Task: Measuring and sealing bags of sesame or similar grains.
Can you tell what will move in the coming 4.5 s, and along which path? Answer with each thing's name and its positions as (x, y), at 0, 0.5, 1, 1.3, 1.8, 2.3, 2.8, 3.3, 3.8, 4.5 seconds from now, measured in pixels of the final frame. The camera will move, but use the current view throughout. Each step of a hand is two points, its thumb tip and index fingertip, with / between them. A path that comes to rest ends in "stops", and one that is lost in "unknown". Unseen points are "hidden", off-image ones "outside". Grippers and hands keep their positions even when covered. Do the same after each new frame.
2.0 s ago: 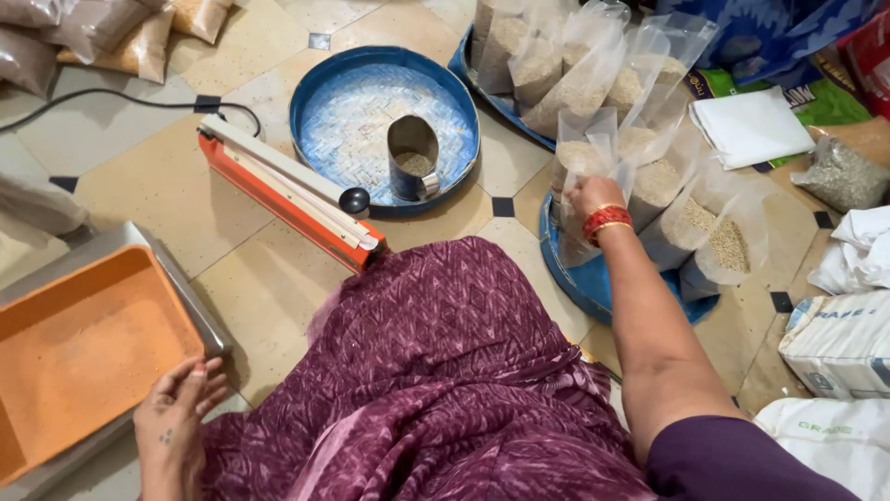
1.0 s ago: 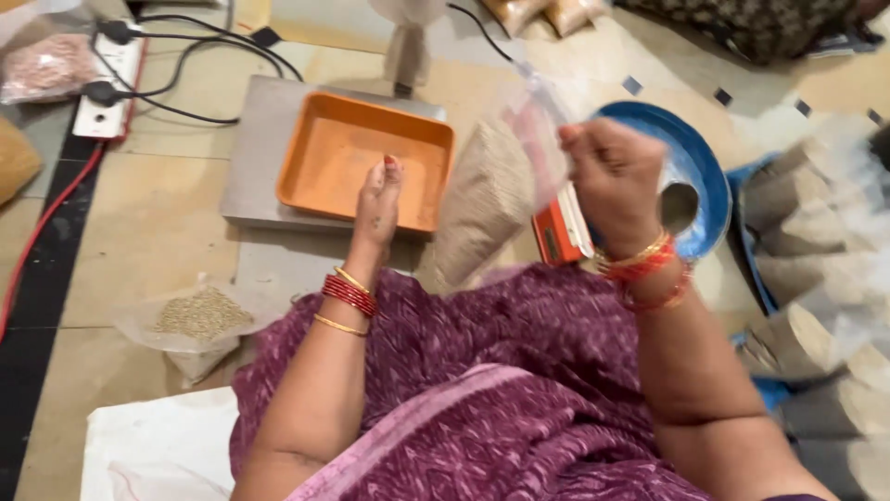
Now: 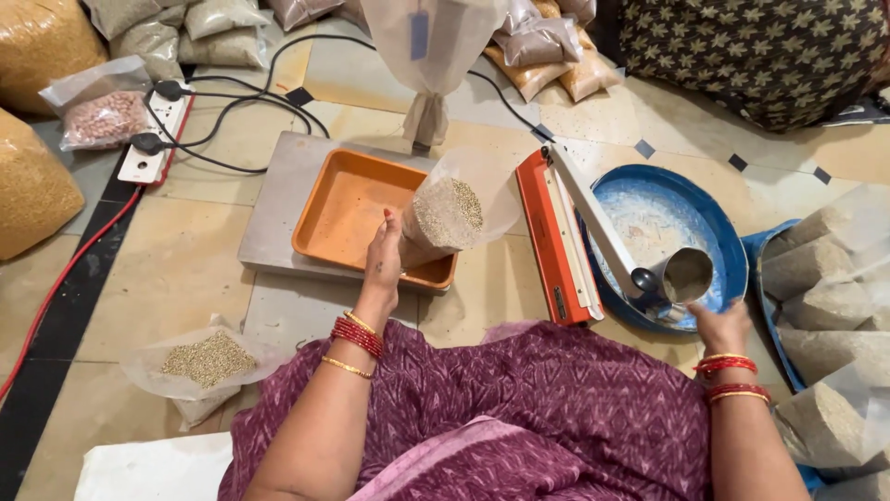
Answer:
steel mug with handle: (681, 280) (679, 275) (642, 217) (471, 220) (462, 230) (522, 262) (557, 292) (521, 295) (526, 311) (526, 311)
left hand: (386, 215)/(393, 212) (385, 217)/(390, 215) (383, 203)/(390, 200) (393, 199)/(407, 189) (395, 195)/(417, 190) (389, 194)/(404, 189) (397, 194)/(401, 185) (410, 209)/(417, 195) (400, 193)/(413, 189) (388, 192)/(403, 192)
right hand: (684, 299)/(730, 297) (691, 284)/(700, 292) (715, 212)/(708, 209) (473, 215)/(489, 211) (495, 215)/(502, 228) (582, 249)/(581, 257) (604, 281)/(612, 293) (548, 297)/(551, 300) (715, 282)/(707, 282) (669, 314)/(672, 311)

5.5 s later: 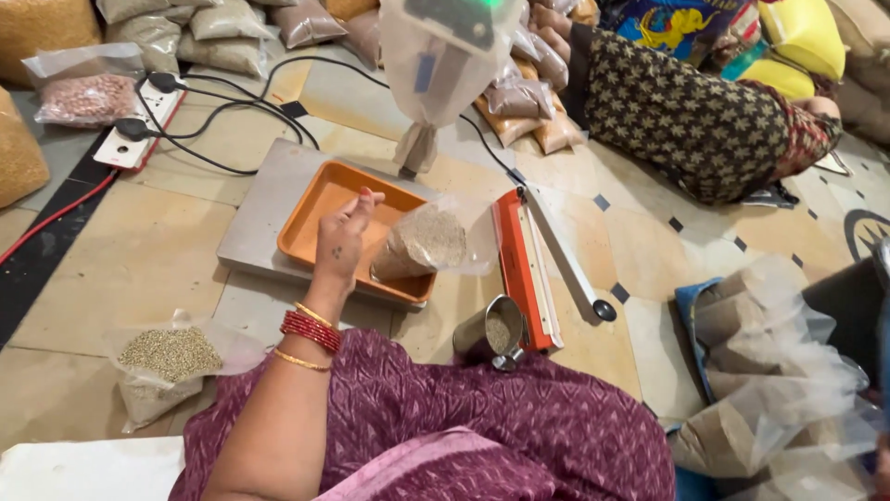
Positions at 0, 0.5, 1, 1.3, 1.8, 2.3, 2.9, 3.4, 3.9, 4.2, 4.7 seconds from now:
clear plastic bag of grain: (421, 244) (421, 244) (421, 244) (421, 244) (417, 245) (422, 248) (438, 252) (425, 248) (436, 229) (462, 255) (488, 330)
steel mug with handle: (491, 331) (491, 331) (491, 331) (491, 331) (491, 331) (491, 331) (496, 346) (677, 391) (635, 389) (652, 362) (652, 362)
left hand: (366, 192)/(383, 198) (356, 194)/(376, 201) (360, 198)/(380, 207) (361, 201)/(380, 210) (357, 195)/(383, 204) (367, 202)/(388, 212) (408, 234)/(406, 221) (449, 284)/(463, 257) (451, 249)/(431, 247) (485, 220)/(474, 221) (474, 293)/(455, 293)

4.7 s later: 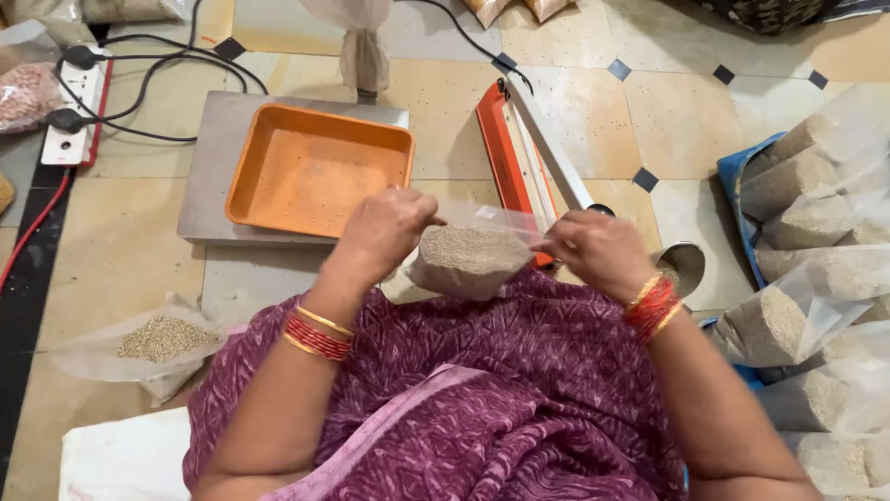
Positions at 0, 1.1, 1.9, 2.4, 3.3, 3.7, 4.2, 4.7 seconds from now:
clear plastic bag of grain: (470, 256) (479, 274) (495, 235) (500, 217) (493, 210) stops
left hand: (442, 220)/(421, 223) (438, 245)/(435, 260) (494, 305)/(494, 280) (484, 284)/(489, 252) (486, 281)/(488, 248) (488, 286)/(486, 251) (458, 336)/(454, 310) (463, 306)/(457, 278)
right hand: (536, 245)/(553, 246) (516, 278)/(519, 271) (536, 216)/(545, 222) (585, 205)/(586, 205) (574, 202)/(586, 203) (573, 195)/(582, 200) (579, 194)/(579, 205) (571, 208)/(570, 207)

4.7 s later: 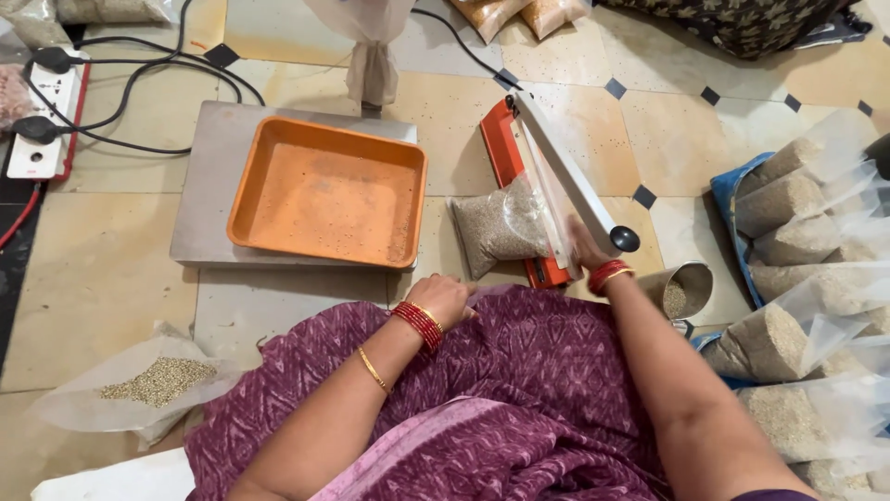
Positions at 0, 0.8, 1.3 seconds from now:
clear plastic bag of grain: (502, 225) (502, 219) (512, 275)
left hand: (477, 321)/(468, 292) (472, 303)/(474, 275) (489, 279)/(479, 243)
right hand: (575, 223)/(572, 222) (538, 222)/(526, 236) (562, 235)/(549, 241)

